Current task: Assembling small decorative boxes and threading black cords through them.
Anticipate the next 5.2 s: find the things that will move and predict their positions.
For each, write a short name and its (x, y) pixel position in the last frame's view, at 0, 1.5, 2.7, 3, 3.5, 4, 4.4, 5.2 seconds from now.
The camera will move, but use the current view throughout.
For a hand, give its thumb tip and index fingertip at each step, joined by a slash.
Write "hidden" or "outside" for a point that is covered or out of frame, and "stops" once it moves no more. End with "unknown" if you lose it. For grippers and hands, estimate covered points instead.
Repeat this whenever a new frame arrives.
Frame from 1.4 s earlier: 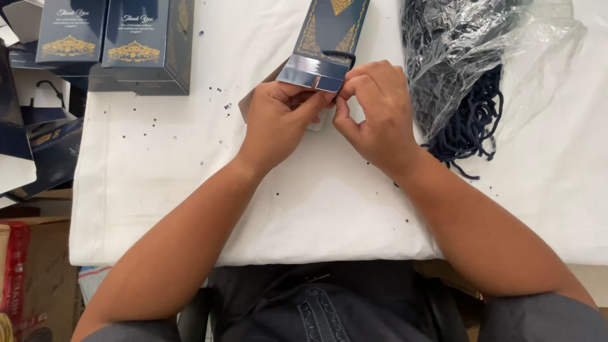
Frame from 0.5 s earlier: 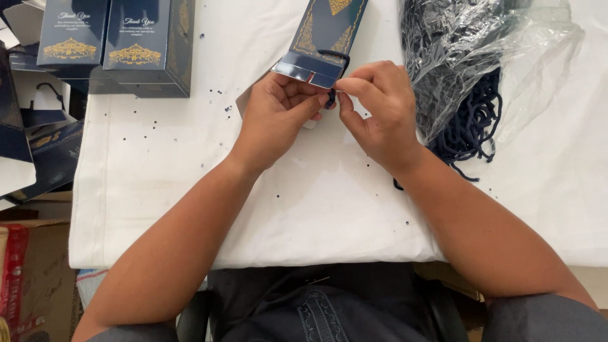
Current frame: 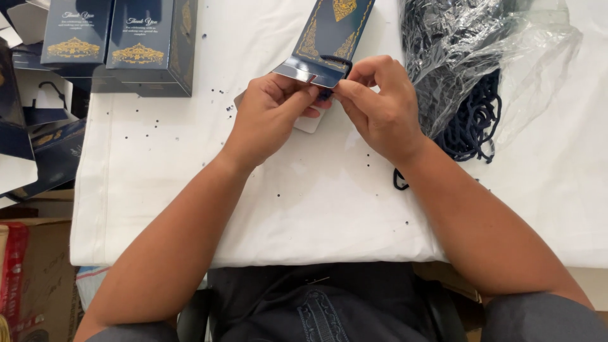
navy and gold gift box: (327, 40) (331, 47) (340, 43) (339, 44) (336, 43) (338, 43) (341, 47) (345, 44)
dark cord: (344, 66) (345, 74) (340, 81) (338, 82) (335, 85) (327, 91) (324, 104) (348, 86)
left hand: (317, 87)/(329, 85) (318, 92)/(318, 91) (320, 97)/(319, 94) (319, 90)/(315, 91) (324, 107)/(318, 103) (313, 107)/(310, 104) (311, 115)/(305, 115) (290, 66)/(289, 32)
right hand: (338, 86)/(337, 83) (347, 83)/(346, 87) (348, 83)/(344, 80) (347, 82)/(343, 76) (333, 92)/(333, 99) (332, 93)/(331, 98) (329, 103)/(336, 113) (408, 60)/(396, 34)

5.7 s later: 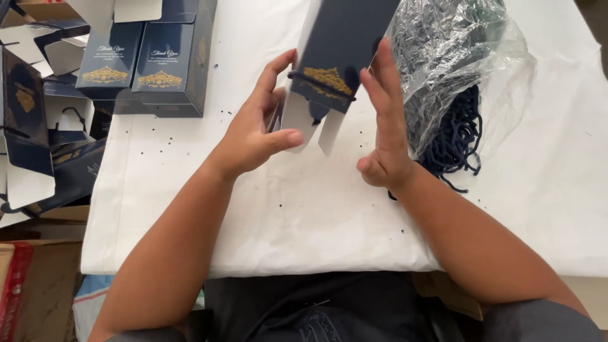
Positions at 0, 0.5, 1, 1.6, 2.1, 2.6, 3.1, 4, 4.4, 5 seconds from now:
navy and gold gift box: (337, 57) (187, 91) outside (70, 83) (68, 88) (67, 93) stops
dark cord: (323, 85) (203, 103) outside hidden hidden hidden (67, 141) stops
left hand: (303, 134)/(294, 55) (187, 99)/(166, 62) outside (124, 112)/(88, 93) unknown
right hand: (362, 162)/(364, 74) (352, 119)/(341, 77) (336, 121)/(325, 99) (341, 119)/(328, 114) (338, 121)/(328, 114) (338, 119)/(327, 109) (367, 105)/(339, 79) (523, 113)/(519, 151) (457, 97)/(455, 95) (576, 138)/(558, 112)

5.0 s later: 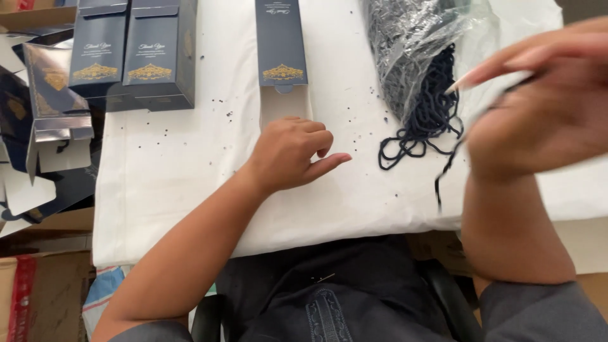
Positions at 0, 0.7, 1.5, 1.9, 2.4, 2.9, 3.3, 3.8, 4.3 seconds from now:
navy and gold gift box: (282, 55) (273, 34) (314, 37) (309, 43) (303, 43) stops
dark cord: (456, 150) (330, 119) (333, 93) (326, 112) (330, 115) (330, 114) (328, 115) stops
left hand: (346, 153)/(313, 156) (313, 102)/(273, 80) (306, 84)/(304, 94) (305, 95)/(307, 95) (301, 93)/(306, 91) (304, 97)/(309, 89) (301, 97)/(303, 84) (299, 89)/(302, 81) (304, 93)/(306, 85)
right hand: (516, 54)/(502, 37) (320, 88)/(318, 86) (323, 74)/(323, 74) (324, 75)/(319, 76) (312, 83)/(318, 78) (312, 84)/(319, 80) (313, 82)/(317, 80) (316, 79)/(316, 77) (318, 78)/(320, 80)

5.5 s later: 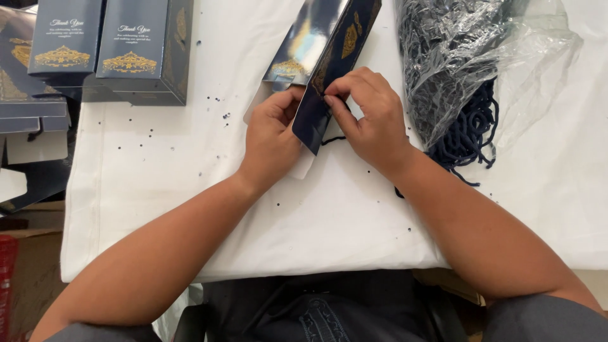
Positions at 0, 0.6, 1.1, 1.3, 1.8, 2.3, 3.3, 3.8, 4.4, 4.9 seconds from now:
left hand: (311, 104)/(323, 104) (317, 110)/(317, 117) (312, 119)/(315, 122) (311, 121)/(315, 121) (318, 120)/(320, 121) (318, 121)/(316, 121) (319, 119)/(321, 117) (324, 113)/(322, 114) (325, 107)/(327, 107) (325, 114)/(320, 114)
right hand: (328, 91)/(328, 95) (324, 106)/(329, 111) (329, 116)/(335, 112) (333, 114)/(336, 115) stops

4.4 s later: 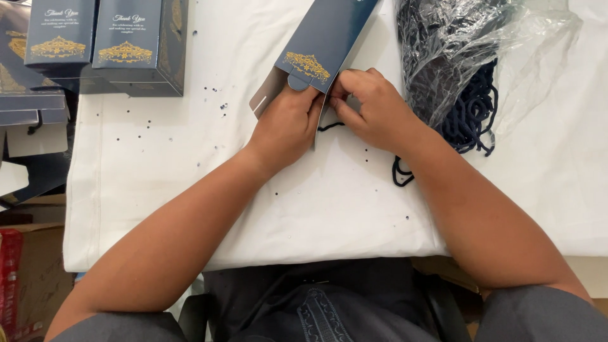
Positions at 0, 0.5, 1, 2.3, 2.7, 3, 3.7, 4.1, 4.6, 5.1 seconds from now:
navy and gold gift box: (323, 46) (323, 46) (320, 44) (346, 50) (337, 55) stops
dark cord: (333, 123) (332, 123) (331, 123) (287, 90) (306, 89) (313, 82) (318, 100) (321, 96) (327, 95) (334, 97)
left hand: (322, 95)/(324, 96) (323, 103)/(318, 102) (319, 101)/(312, 106) (226, 77)/(224, 83) (293, 77)/(299, 59) (280, 64)/(265, 47) (303, 114)/(302, 64) (307, 104)/(312, 70) (310, 104)/(314, 76) (314, 98)/(317, 80)
right hand: (330, 99)/(336, 104) (331, 103)/(337, 105) (330, 99)/(337, 104) (323, 105)/(316, 84) (312, 111)/(318, 85) (321, 98)/(321, 96) (321, 105)/(328, 108) (327, 105)/(326, 113) (322, 100)/(331, 105) (331, 93)/(335, 91)

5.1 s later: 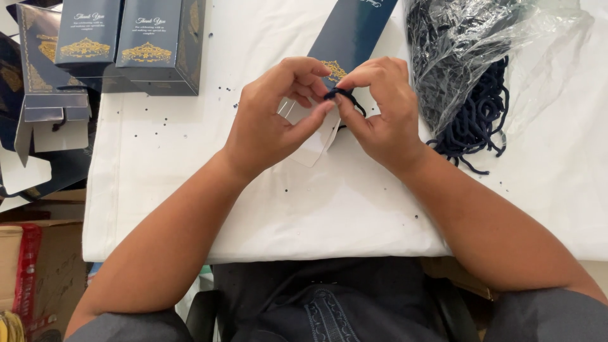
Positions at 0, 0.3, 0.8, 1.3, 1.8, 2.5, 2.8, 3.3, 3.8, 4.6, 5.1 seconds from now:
dark cord: (342, 94) (342, 95) (339, 99) (338, 101) (336, 99) (338, 106) (337, 99) (339, 101) (334, 94) stops
left hand: (322, 95)/(326, 77) (328, 98)/(327, 92) (320, 102)/(314, 107) (319, 97)/(313, 99) (318, 96)/(312, 100) (325, 100)/(324, 108) (324, 94)/(322, 101) (324, 94)/(321, 103) (314, 87)/(312, 94) (323, 91)/(320, 91) (311, 78)/(304, 90)
right hand: (339, 91)/(343, 89) (339, 91)/(344, 90) (334, 97)/(342, 96) (332, 96)/(333, 93) (336, 93)/(332, 90) (339, 104)/(340, 100) (338, 99)/(335, 95) (341, 98)/(336, 95) (334, 95)/(335, 94) (339, 91)/(340, 94) (335, 94)/(337, 96)

